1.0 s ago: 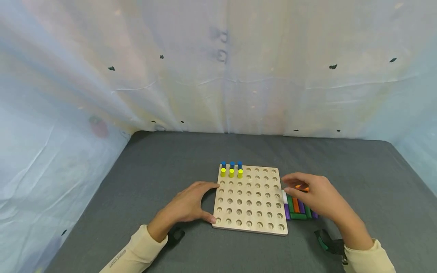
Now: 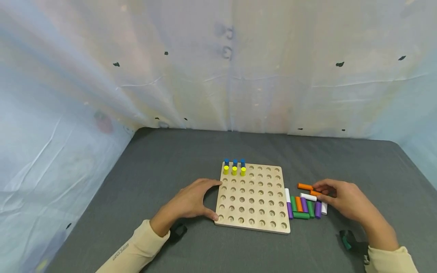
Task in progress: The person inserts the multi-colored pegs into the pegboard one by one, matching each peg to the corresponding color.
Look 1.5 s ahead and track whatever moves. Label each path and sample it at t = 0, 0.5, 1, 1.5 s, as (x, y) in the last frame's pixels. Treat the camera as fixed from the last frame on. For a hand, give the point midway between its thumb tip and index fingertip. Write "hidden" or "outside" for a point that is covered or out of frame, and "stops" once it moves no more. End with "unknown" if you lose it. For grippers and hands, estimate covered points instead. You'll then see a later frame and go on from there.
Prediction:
orange peg: (316, 193) (314, 190) (317, 181) (316, 182)
right hand: (312, 195) (311, 192) (314, 182) (313, 184)

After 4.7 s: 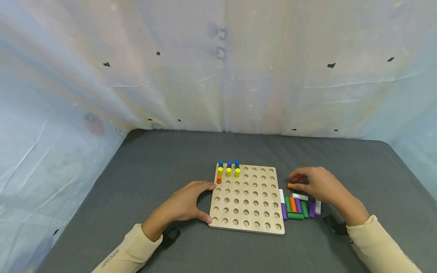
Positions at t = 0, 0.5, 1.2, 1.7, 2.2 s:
orange peg: (293, 186) (288, 179) (273, 172) (263, 172) (254, 173)
right hand: (287, 185) (283, 181) (270, 175) (259, 174) (251, 174)

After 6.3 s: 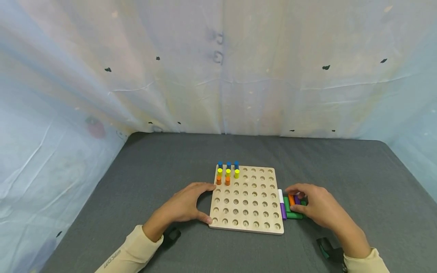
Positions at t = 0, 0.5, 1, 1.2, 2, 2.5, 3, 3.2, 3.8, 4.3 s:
orange peg: (292, 200) (291, 200) (289, 196) (287, 193) (283, 188) (284, 182) (283, 177) (282, 176) (273, 176) (251, 176)
right hand: (285, 202) (286, 202) (286, 198) (285, 196) (279, 189) (281, 182) (280, 179) (279, 179) (269, 179) (249, 177)

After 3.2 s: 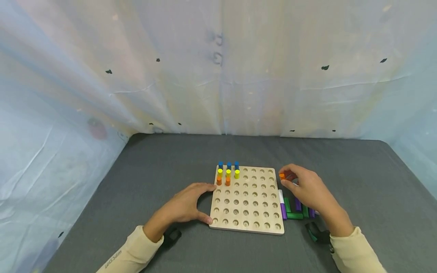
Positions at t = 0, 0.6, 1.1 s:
orange peg: (282, 177) (273, 177) (251, 176)
right hand: (279, 179) (269, 179) (249, 178)

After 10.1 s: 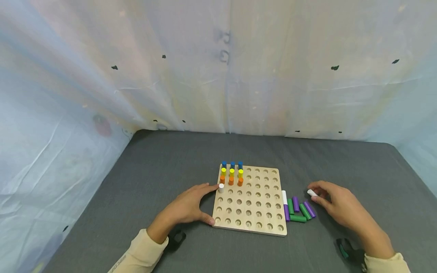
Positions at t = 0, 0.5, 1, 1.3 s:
white peg: (312, 194) (297, 185) (267, 181) (253, 182)
right hand: (308, 196) (293, 187) (263, 182) (251, 183)

